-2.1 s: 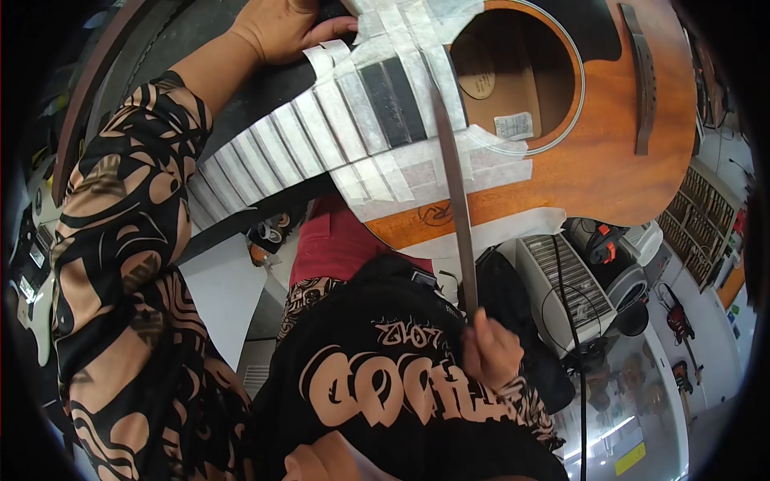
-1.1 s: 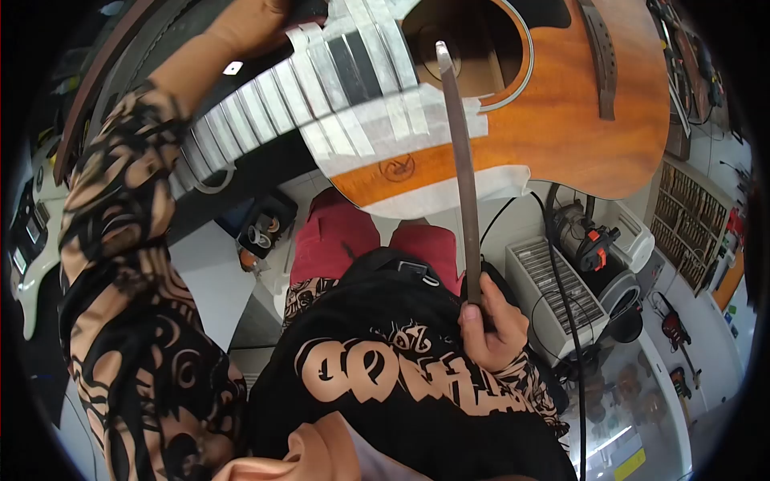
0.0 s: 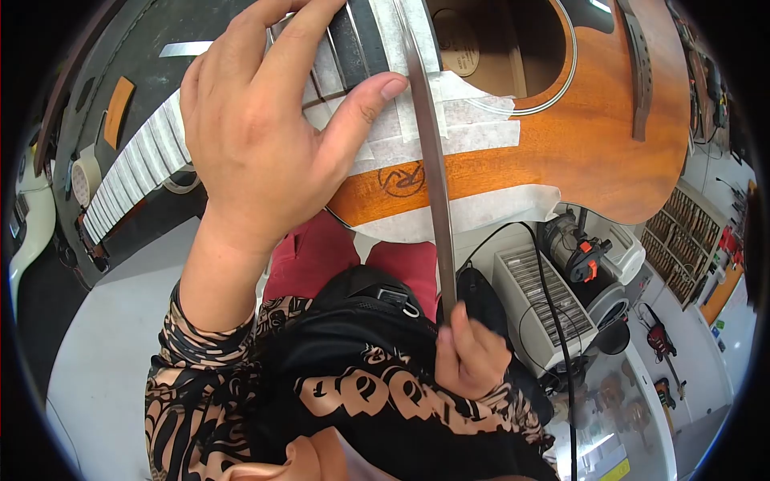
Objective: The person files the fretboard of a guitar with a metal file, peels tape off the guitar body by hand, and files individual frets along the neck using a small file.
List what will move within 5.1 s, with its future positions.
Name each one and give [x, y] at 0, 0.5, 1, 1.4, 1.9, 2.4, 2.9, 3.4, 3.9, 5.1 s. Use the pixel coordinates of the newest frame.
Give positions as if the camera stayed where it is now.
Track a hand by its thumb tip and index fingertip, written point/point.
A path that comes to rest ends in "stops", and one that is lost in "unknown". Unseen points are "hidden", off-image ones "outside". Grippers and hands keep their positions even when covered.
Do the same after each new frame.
long metal file: [434, 174] [431, 173] [425, 170] [431, 173] [430, 180] [453, 188] [417, 96] [414, 92] [417, 105] [431, 163]
left hand: [393, 79]/outside [391, 80]/outside [378, 80]/[326, 3] [385, 82]/outside [372, 85]/[346, 8] [387, 86]/[384, 10] [401, 89]/[394, 12] [382, 91]/[374, 19] [354, 86]/[349, 21] [382, 92]/[367, 20]
right hand: [441, 323]/[451, 293] [436, 317]/[447, 290] [434, 312]/[443, 281] [434, 318]/[446, 284] [441, 324]/[449, 294] [451, 335]/[463, 304] [434, 257]/[443, 191] [436, 259]/[441, 191] [428, 268]/[436, 204] [432, 310]/[442, 271]

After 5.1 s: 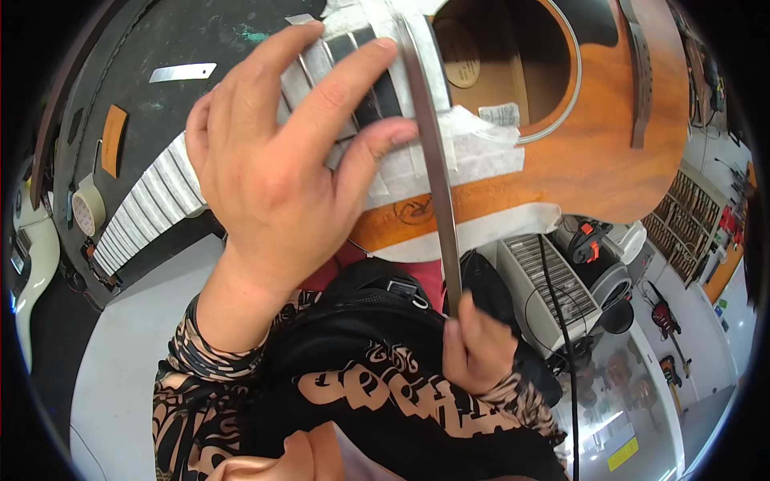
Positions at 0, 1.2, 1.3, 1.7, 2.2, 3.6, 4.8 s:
long metal file: [438, 178] [428, 124] [429, 131] [424, 116] [428, 124] [434, 147] [415, 133]
left hand: [392, 125]/[374, 51] [402, 123]/[395, 57] [394, 120]/[383, 56] [386, 121]/[375, 56] stops
right hand: [445, 314]/[454, 283] [447, 273]/[451, 226] [447, 274]/[451, 229] [441, 274]/[447, 222] [439, 272]/[447, 225] [439, 299]/[448, 263] [442, 274]/[447, 231]

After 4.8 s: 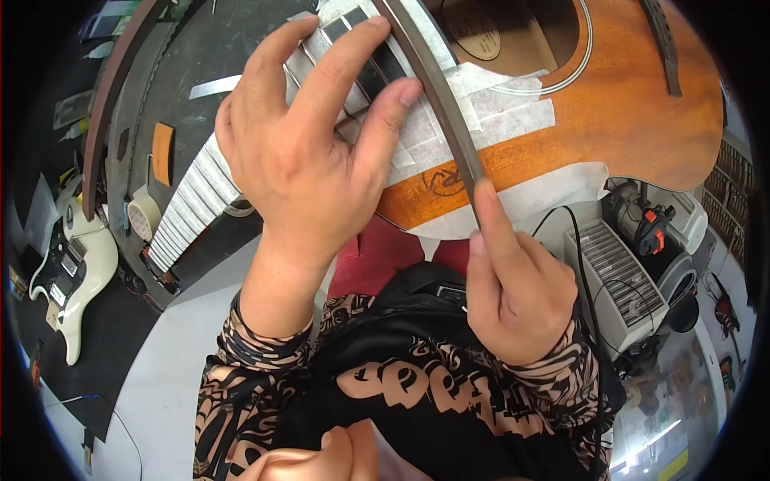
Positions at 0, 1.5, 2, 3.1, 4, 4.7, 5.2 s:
long metal file: [444, 106] [471, 165] [475, 171] [458, 130] [464, 139] [469, 151] [467, 149]
left hand: [403, 87]/[380, 35] [410, 84]/[391, 32] [398, 82]/[370, 30] [399, 82]/[371, 30] [396, 81]/[363, 31] stops
right hand: [492, 255]/[490, 203] [502, 304]/[507, 273] [509, 304]/[511, 274] [501, 263]/[501, 222] [504, 267]/[506, 229] [506, 285]/[507, 253] [505, 279]/[507, 246]

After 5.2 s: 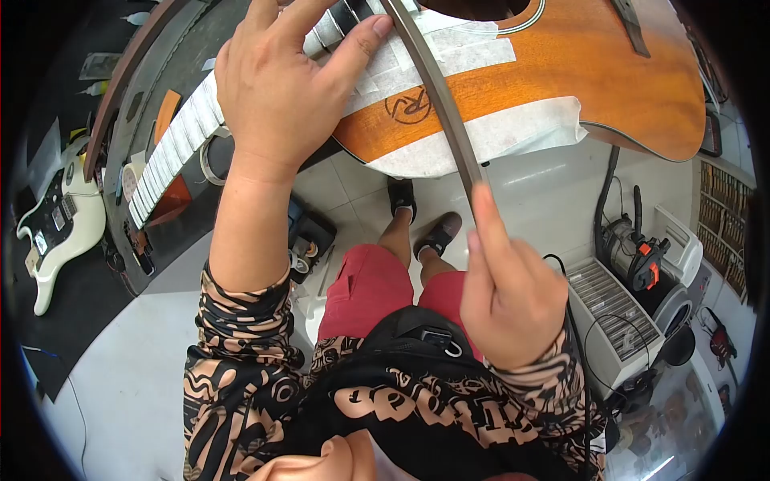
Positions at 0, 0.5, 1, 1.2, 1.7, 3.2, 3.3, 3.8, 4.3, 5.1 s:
long metal file: [442, 99] [463, 142] [468, 145] [469, 138] [426, 52] [479, 79] [505, 145] [523, 91] [482, 158] [462, 148]
left hand: [378, 27]/outside [372, 28]/outside [371, 29]/outside [374, 30]/outside [366, 33]/outside [376, 38]/outside [374, 39]/outside [371, 33]/outside [357, 33]/outside [377, 33]/outside
right hand: [487, 252]/[486, 197] [499, 302]/[502, 262] [498, 309]/[503, 271] [496, 306]/[502, 266] [480, 188]/[470, 123] [492, 262]/[491, 199] [496, 288]/[499, 236] [517, 286]/[536, 229] [505, 319]/[507, 270] [489, 312]/[486, 266]

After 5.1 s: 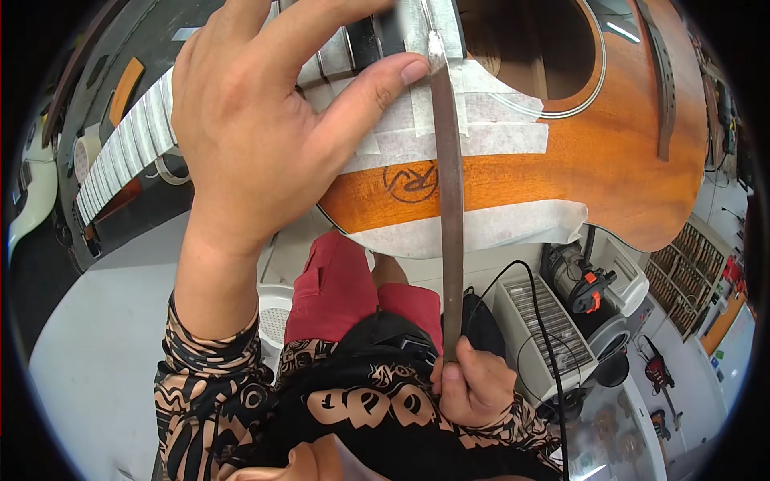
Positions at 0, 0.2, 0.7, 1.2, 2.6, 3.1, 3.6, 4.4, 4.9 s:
long metal file: [451, 198] [450, 180] [449, 189] [442, 186] [443, 181] [437, 162] [484, 196] [454, 183] [446, 211]
left hand: [414, 70]/outside [416, 74]/outside [411, 70]/outside [417, 66]/outside [414, 67]/outside [418, 64]/outside [402, 64]/outside [432, 73]/outside [403, 73]/[397, 3]
right hand: [448, 362]/[456, 332] [448, 353]/[453, 320] [442, 354]/[447, 322] [444, 344]/[449, 310] [442, 342]/[450, 308] [443, 334]/[448, 294] [464, 357]/[474, 327] [460, 349]/[466, 310] [447, 357]/[455, 326]

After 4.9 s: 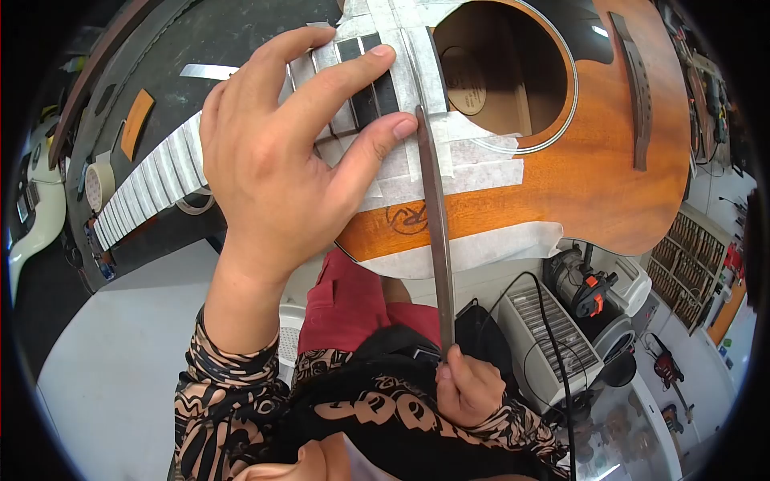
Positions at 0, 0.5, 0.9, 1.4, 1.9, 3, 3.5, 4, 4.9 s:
long metal file: [438, 231] [437, 221] [539, 141] hidden hidden hidden hidden hidden hidden
left hand: [390, 123]/[381, 63] [390, 122]/[383, 62] [399, 120]/[385, 53] [399, 126]/outside [320, 325]/[275, 318] [363, 357]/[347, 350] [132, 262]/[108, 233] [226, 279]/[180, 217] [156, 297]/[148, 275]
right hand: [446, 361]/[450, 332] [442, 356]/[452, 324] [523, 328]/[560, 267] unknown

